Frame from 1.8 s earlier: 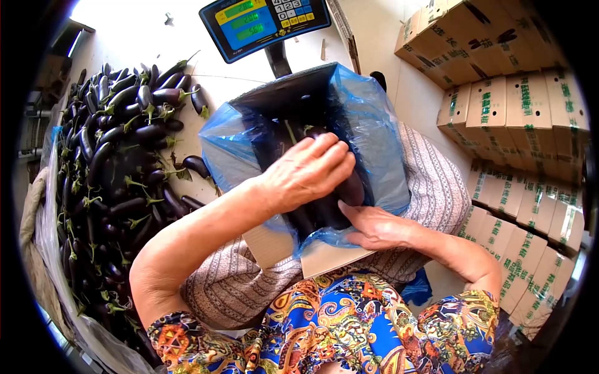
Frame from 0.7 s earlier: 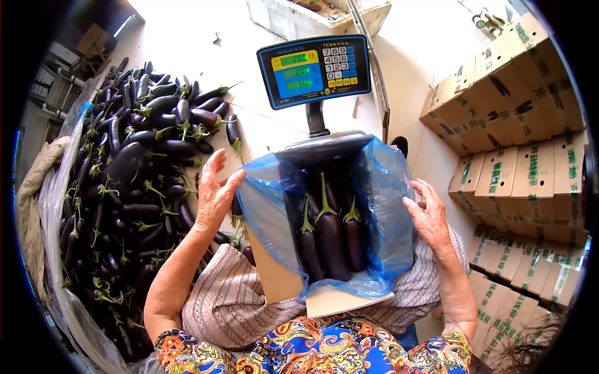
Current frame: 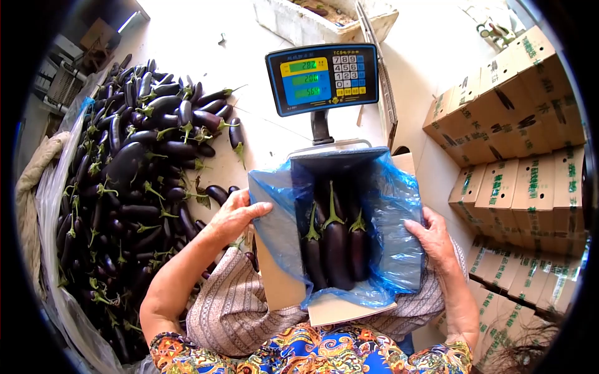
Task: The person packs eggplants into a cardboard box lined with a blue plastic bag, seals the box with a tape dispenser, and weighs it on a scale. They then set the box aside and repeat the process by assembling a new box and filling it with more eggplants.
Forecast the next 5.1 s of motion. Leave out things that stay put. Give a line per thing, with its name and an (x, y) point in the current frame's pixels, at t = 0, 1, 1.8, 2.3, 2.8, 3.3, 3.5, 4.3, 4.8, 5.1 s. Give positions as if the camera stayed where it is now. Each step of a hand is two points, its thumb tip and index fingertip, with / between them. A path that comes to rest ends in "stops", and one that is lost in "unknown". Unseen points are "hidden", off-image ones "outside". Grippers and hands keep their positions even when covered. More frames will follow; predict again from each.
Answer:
blue plastic liner bag: (335, 229) (343, 216) (342, 261) (346, 262) (331, 255) (328, 256) (320, 250) (339, 254) (327, 227) (336, 228)
left hand: (272, 206)/(276, 197) (287, 118)/(291, 120) (291, 306)/(315, 285) (328, 275)/(325, 272) (316, 252)/(319, 242) (279, 223)/(286, 216) (278, 232)/(284, 217) (290, 263)/(297, 258) (368, 260)/(370, 251) (362, 299)/(366, 290)
right hand: (407, 223)/(406, 213) (404, 145)/(399, 143) (403, 294)/(407, 280) (395, 307)/(397, 288) (313, 267)/(316, 264) (365, 262)/(360, 256) (334, 301)/(354, 247) (349, 255)/(346, 255) (333, 242)/(323, 241) (328, 272)/(325, 266)

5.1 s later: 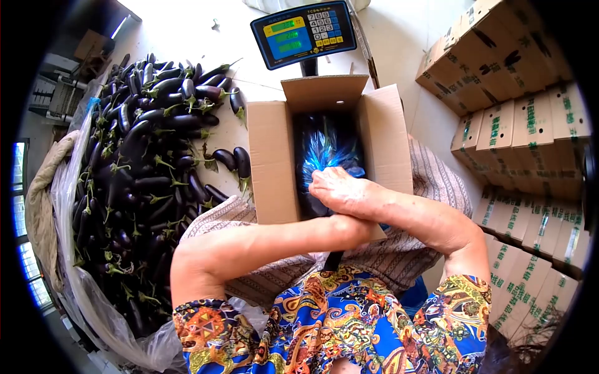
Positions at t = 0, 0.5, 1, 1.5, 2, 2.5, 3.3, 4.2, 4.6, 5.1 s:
blue plastic liner bag: (328, 159) (330, 151) (333, 170) (329, 162) (329, 176) (327, 164) (328, 179) (330, 182) (333, 178) (333, 174)
left hand: (363, 234)/(366, 224) (349, 195)/(367, 185) (319, 185)/(321, 178) (335, 191)/(338, 187) (342, 155)/(341, 153) (310, 94)/(320, 82) (333, 173)/(339, 145) (328, 174)/(333, 148) (338, 177)/(334, 143) (318, 182)/(334, 142)
right hand: (322, 198)/(319, 194) (324, 215)/(326, 209) (353, 183)/(349, 181) (350, 167)/(342, 157) (354, 175)/(353, 160) (347, 178)/(344, 162) (351, 173)/(348, 143) (355, 188)/(351, 178) (359, 198)/(360, 181) (340, 205)/(346, 184)

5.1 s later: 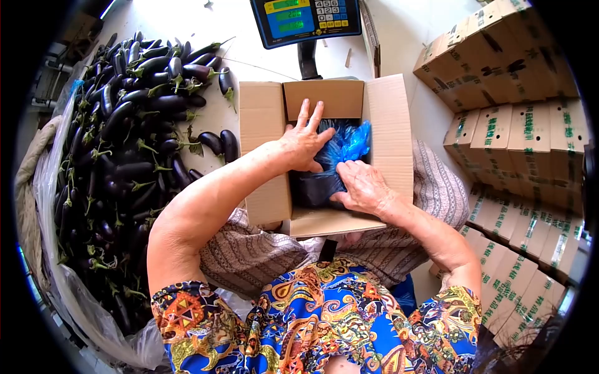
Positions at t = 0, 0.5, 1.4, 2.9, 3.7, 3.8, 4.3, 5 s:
cardboard box: (326, 157) (326, 157) (326, 157) (328, 155) (327, 151) (328, 150) (328, 149) (313, 152)
blue plastic liner bag: (329, 164) (327, 158) (329, 162) (329, 168) (331, 146) (336, 145) (336, 147) (324, 153)
left hand: (314, 172)/(332, 130) (292, 169)/(326, 131) (302, 164)/(336, 135) (308, 144)/(327, 126) (311, 161)/(313, 139) (318, 165)/(330, 125) (314, 186)/(337, 136) (312, 183)/(332, 132)
right hand: (336, 197)/(343, 175) (323, 192)/(328, 177) (326, 209)/(329, 156) (329, 143)/(334, 136) (340, 190)/(344, 148) (339, 193)/(345, 144) (343, 190)/(342, 139) (319, 198)/(336, 149)

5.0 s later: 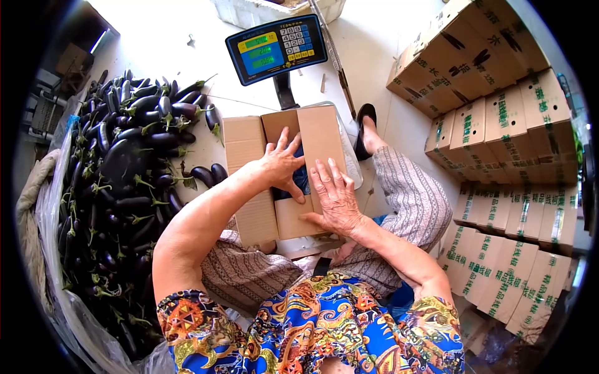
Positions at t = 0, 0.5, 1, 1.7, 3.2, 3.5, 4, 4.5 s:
cardboard box: (292, 176) (300, 174) (303, 170) (306, 172) (307, 156) (311, 152) (315, 151) (308, 156)
yellow tape dispenser: hidden hidden hidden hidden hidden (414, 149) (412, 193) (402, 157)
left hand: (295, 204)/(309, 155) (269, 126)/(247, 106) (311, 154)/(298, 121) (307, 155)/(298, 123) (307, 136)/(304, 109) (306, 134)/(306, 105) (304, 107)/(306, 89) (306, 110)/(303, 92)
right hand: (303, 217)/(312, 170) (312, 196)/(313, 169) (321, 192)/(321, 166) (325, 192)/(338, 160) (317, 143)/(317, 94) (330, 122)/(334, 95) (415, 201)/(423, 191) (403, 159)/(404, 153)

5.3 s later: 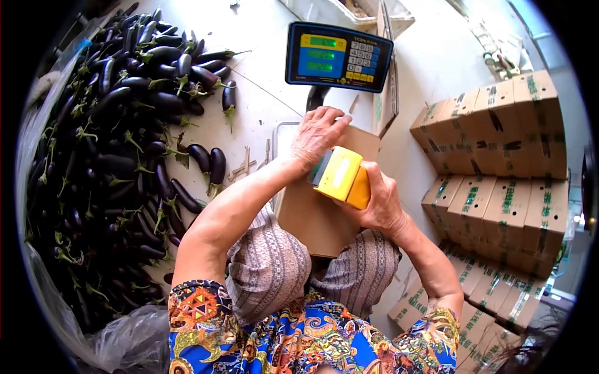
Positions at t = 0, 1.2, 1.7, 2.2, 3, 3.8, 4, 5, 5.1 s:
cardboard box: (328, 190) (318, 180) (318, 180) (311, 174) (327, 170) (355, 172) (357, 169) (339, 160) (327, 165)
yellow tape dispenser: (342, 178) (320, 177) (335, 185) (339, 191) (337, 191) (391, 210) (374, 204) (304, 163) (302, 161)
left hand: (341, 135)/(347, 117) (265, 144)/(268, 155) (241, 154)/(246, 165) (284, 166)/(282, 166) (349, 147)/(355, 116) (345, 148)/(354, 122) (297, 138)/(298, 125) (286, 149)/(288, 127) (282, 144)/(281, 128)
right hand: (339, 197)/(356, 164) (332, 201)/(342, 165) (349, 207)/(358, 173) (349, 207)/(354, 174) (356, 211)/(360, 173) (397, 219)/(403, 200) (378, 213)/(383, 195) (318, 187)/(327, 157) (316, 186)/(326, 155)

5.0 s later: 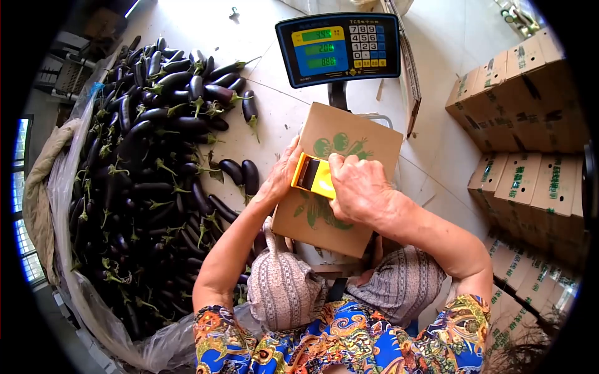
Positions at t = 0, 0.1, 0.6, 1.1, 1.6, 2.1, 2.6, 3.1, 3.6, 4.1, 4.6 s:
cardboard box: (337, 180) (333, 180) (336, 181) (350, 175) (371, 188) (361, 196) (345, 199) (368, 191) (377, 184) (409, 197) (396, 208)
yellow tape dispenser: (315, 176) (314, 174) (408, 209) (394, 201) (424, 214) (337, 178) (362, 191) (419, 218) (372, 190) (433, 207) (445, 182)
left hand: (303, 158)/(303, 134) (301, 152)/(299, 134) (302, 149)/(289, 137) (297, 151)/(297, 149) (322, 156)/(339, 165) (314, 148)/(313, 129) (299, 144)/(301, 140) (297, 141)/(294, 136) (296, 139)/(292, 142) (331, 151)/(320, 126) (375, 212)/(396, 184)
right hand: (340, 196)/(345, 163) (337, 196)/(343, 161) (417, 226)/(426, 202) (396, 211)/(404, 193) (432, 224)/(440, 205) (364, 196)/(371, 169) (384, 216)/(391, 180) (419, 227)/(431, 210) (375, 199)/(377, 187) (428, 206)/(433, 197) (450, 174)/(443, 166)

